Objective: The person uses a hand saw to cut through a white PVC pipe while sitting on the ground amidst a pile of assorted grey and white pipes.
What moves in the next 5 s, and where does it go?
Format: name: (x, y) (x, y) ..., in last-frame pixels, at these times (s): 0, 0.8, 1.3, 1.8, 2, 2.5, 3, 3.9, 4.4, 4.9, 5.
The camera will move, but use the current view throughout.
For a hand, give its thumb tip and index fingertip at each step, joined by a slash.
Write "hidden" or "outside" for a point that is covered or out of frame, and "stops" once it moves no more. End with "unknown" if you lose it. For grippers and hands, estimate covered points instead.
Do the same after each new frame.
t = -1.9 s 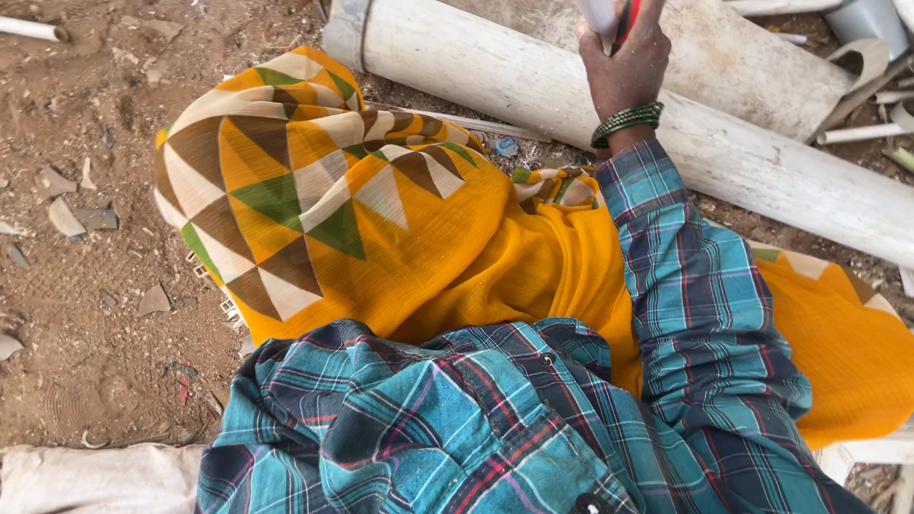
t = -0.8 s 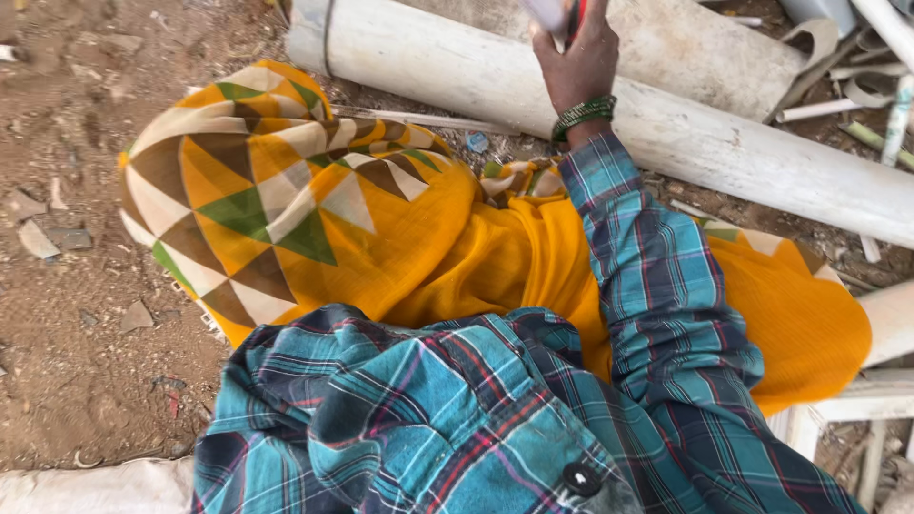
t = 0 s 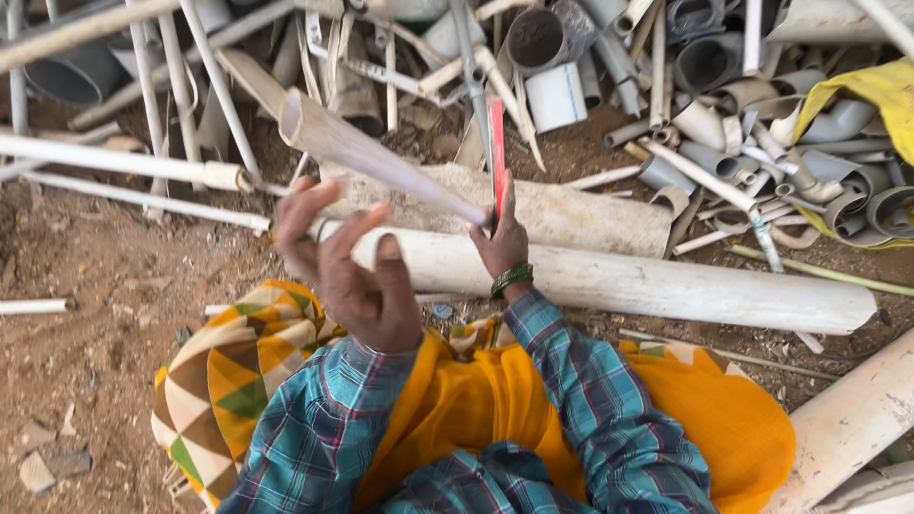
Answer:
narrow white PVC pipe: (383, 166) (376, 256) (347, 267) (328, 283) (316, 280) (308, 285) (333, 306) (323, 288) (352, 279) (345, 253) (350, 252)
red-bladed hand saw: (498, 168) (465, 260) (434, 275) (463, 273) (463, 272) (420, 274) (409, 266) (404, 264) (435, 262) (457, 262) (497, 268)
left hand: (394, 233)/(389, 207) (395, 231)/(383, 207) (350, 234)/(352, 226) (353, 258)/(348, 245) (339, 253)/(337, 242) (322, 259)/(325, 248) (365, 282)/(371, 268) (336, 260)/(337, 257) (353, 251)/(361, 254) (364, 238)/(348, 226) (362, 241)/(346, 226)
right hand: (473, 225)/(516, 169) (478, 304)/(481, 259) (449, 311)/(455, 273) (469, 301)/(480, 266) (465, 302)/(476, 270) (443, 306)/(448, 267) (438, 317)/(439, 284) (436, 316)/(437, 284) (446, 308)/(452, 263) (462, 295)/(476, 255) (486, 292)/(505, 262)

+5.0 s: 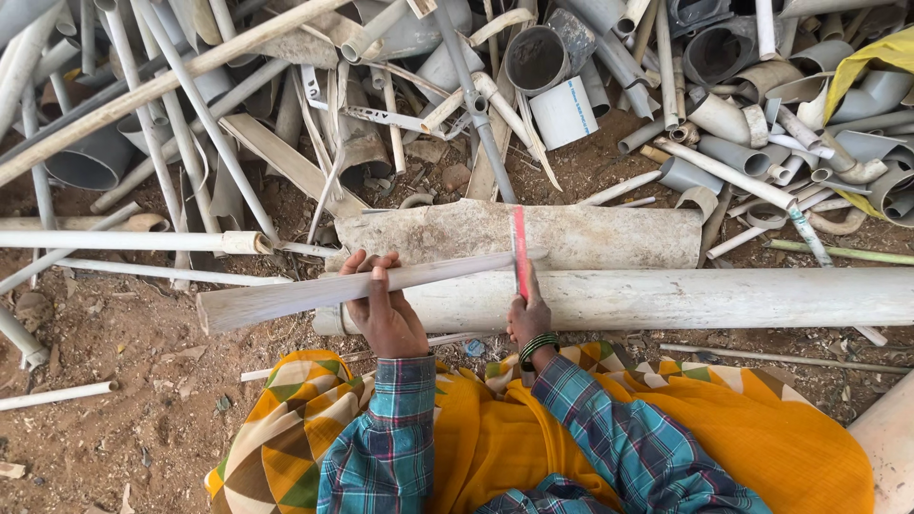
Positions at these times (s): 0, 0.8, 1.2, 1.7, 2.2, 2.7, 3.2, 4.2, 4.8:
narrow white PVC pipe: (368, 284) (356, 293) (379, 285) (357, 301) (355, 298) (377, 309) (363, 301) (388, 312) (378, 307)
red-bladed hand saw: (521, 268) (514, 270) (463, 262) (488, 259) (511, 255) (516, 255) (503, 252) (477, 238) (448, 254)
left hand: (379, 271)/(361, 258) (342, 298)/(335, 283) (394, 274)/(384, 267) (346, 280)/(354, 298) (360, 275)/(364, 295) (396, 287)/(395, 304) (369, 275)/(370, 295) (416, 291)/(410, 308) (401, 284)/(400, 302)
right hand: (512, 295)/(529, 261) (510, 298)/(529, 264) (480, 305)/(486, 260) (491, 295)/(496, 252) (506, 285)/(517, 247) (514, 279)/(523, 238) (499, 281)/(509, 240) (485, 284)/(495, 238) (465, 310)/(469, 264)

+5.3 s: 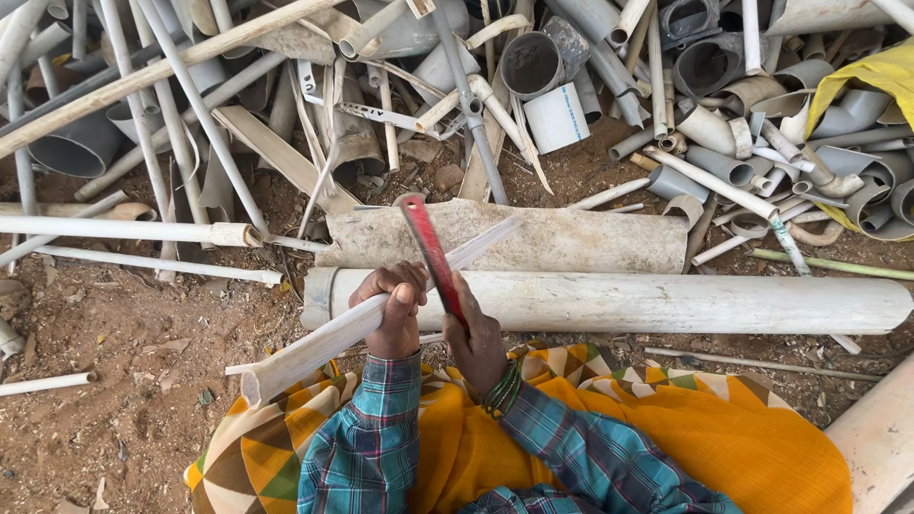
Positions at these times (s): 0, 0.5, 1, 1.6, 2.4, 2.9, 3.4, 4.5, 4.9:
narrow white PVC pipe: (380, 310) (373, 308) (374, 308) (371, 300) (359, 277) (396, 260) (367, 279) (345, 283) (357, 281)
red-bladed hand saw: (440, 271) (437, 274) (442, 282) (494, 264) (413, 278) (439, 259) (409, 275) (469, 262) (436, 267)
left hand: (406, 289)/(403, 306) (388, 284)/(387, 299) (390, 285)/(390, 303) (362, 276)/(367, 296) (372, 261)/(357, 253) (411, 256)/(397, 246) (364, 258)/(358, 258) (341, 252)/(337, 249) (370, 251)/(369, 246)
right hand: (459, 320)/(466, 278) (458, 316)/(468, 284) (457, 316)/(465, 274) (491, 295)/(510, 257) (440, 325)/(444, 281) (458, 306)/(472, 263) (438, 321)/(445, 274) (468, 296)/(485, 257) (453, 309)/(463, 266)

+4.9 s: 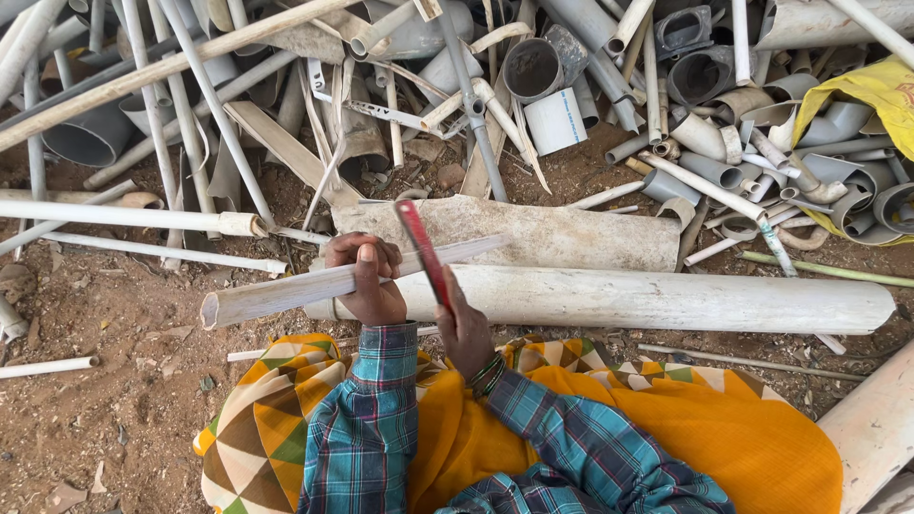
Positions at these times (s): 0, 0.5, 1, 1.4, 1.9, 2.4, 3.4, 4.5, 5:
red-bladed hand saw: (431, 266) (419, 275) (429, 270) (421, 269) (414, 270) (403, 272) (420, 272) (435, 265) (438, 263)
left hand: (367, 248)/(366, 243) (345, 245)/(339, 243) (349, 249)/(340, 247) (364, 250)/(354, 247) (355, 247)/(346, 245) (353, 249)/(344, 246) (361, 255)/(352, 253) (347, 247)/(339, 245) (361, 238)/(354, 237)
right hand: (447, 307)/(457, 264) (436, 312)/(447, 269) (441, 304)/(452, 264) (440, 311)/(450, 269) (429, 316)/(438, 276) (426, 320)/(433, 287) (436, 320)/(442, 277) (443, 299)/(451, 258) (451, 294)/(459, 253)

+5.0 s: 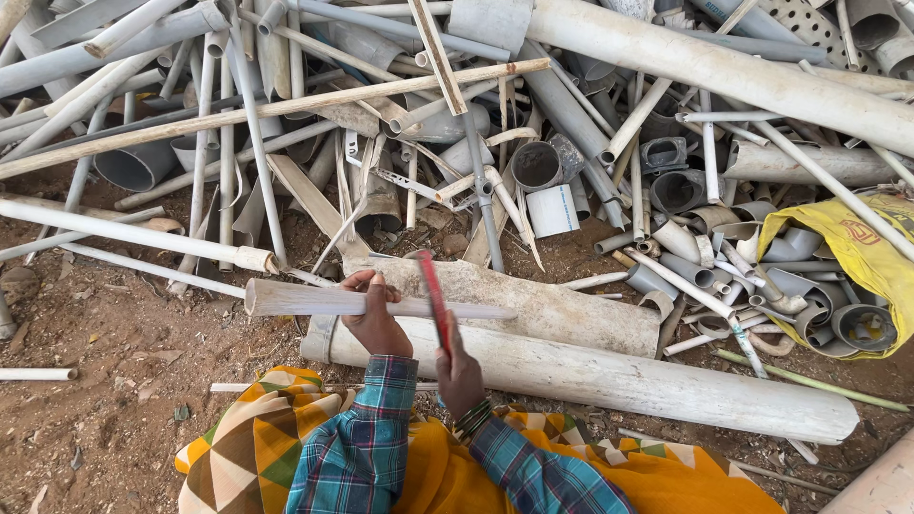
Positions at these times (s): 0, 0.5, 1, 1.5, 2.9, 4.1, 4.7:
narrow white PVC pipe: (374, 304) (373, 304) (378, 302) (380, 296) (361, 270) (407, 259) (631, 249)
red-bladed hand saw: (438, 314) (444, 309) (436, 313) (431, 313) (428, 294) (547, 288) (701, 229)
left hand: (377, 278)/(371, 275) (378, 278)/(369, 277) (384, 276)/(377, 273) (389, 270)/(381, 266) (387, 255)/(354, 251) (320, 260)/(320, 257) (532, 336)/(523, 276)
right hand: (445, 346)/(460, 308) (448, 342)/(468, 303) (441, 350)/(458, 309) (438, 355)/(453, 312) (441, 340)/(458, 297) (538, 295)/(550, 270) (687, 220)/(703, 192)

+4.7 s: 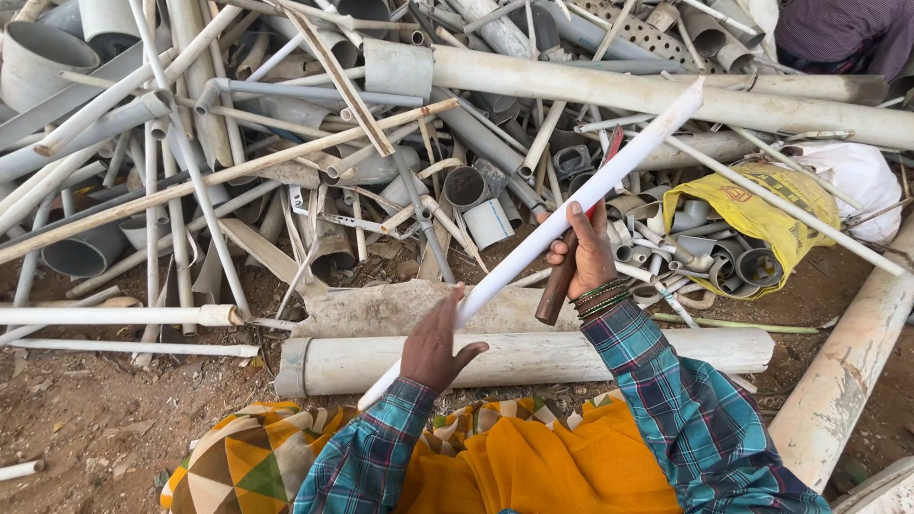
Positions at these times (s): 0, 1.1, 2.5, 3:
narrow white PVC pipe: (540, 240) (454, 304) (475, 313) (474, 322)
red-bladed hand saw: (588, 211) (485, 216) (527, 189) (523, 199)
left hand: (478, 336)/(457, 284) (441, 333)/(444, 306) (475, 369)/(463, 318) (477, 376)/(466, 325)
right hand: (572, 205)/(585, 183) (501, 245)/(499, 210) (536, 221)/(541, 187) (536, 234)/(538, 200)

